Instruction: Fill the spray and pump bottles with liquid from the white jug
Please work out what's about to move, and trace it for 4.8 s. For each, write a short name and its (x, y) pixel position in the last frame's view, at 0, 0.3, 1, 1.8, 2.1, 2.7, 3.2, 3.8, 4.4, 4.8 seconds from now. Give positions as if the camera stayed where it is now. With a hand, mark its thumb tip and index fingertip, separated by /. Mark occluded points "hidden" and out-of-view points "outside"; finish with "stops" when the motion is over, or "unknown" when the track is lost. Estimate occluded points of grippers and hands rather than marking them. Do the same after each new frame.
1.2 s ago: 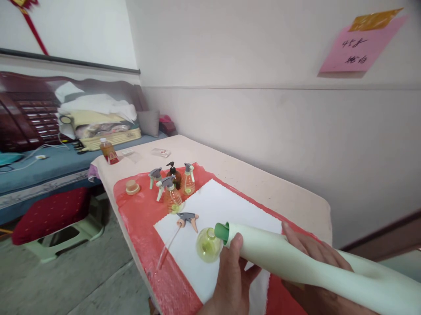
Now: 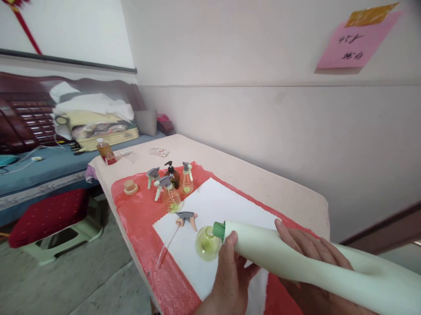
white jug with green spout: (314, 263) (313, 263) (310, 264) (310, 263) (310, 263) (309, 263) (308, 263) stops
right hand: (299, 260)/(274, 230) (296, 259)/(275, 229) (294, 262)/(274, 233) (294, 263)/(274, 235) (293, 263)/(274, 234) (290, 264)/(273, 234) stops

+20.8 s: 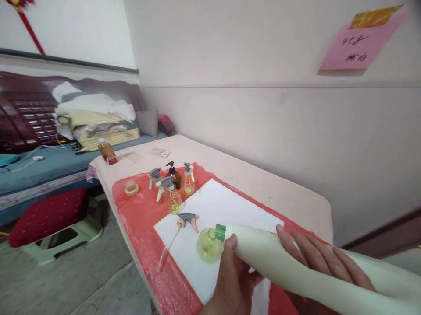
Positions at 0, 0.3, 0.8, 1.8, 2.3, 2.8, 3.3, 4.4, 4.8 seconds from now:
white jug with green spout: (315, 270) (314, 269) (314, 270) (313, 269) (313, 269) (313, 269) (314, 269) (315, 264) (315, 250)
left hand: (234, 236)/(256, 232) (234, 235)/(255, 231) (233, 236)/(257, 232) (234, 236)/(256, 233) (233, 235)/(257, 232) (233, 235)/(257, 233) (233, 235)/(257, 233) (242, 240)/(247, 227) (247, 236)/(252, 236)

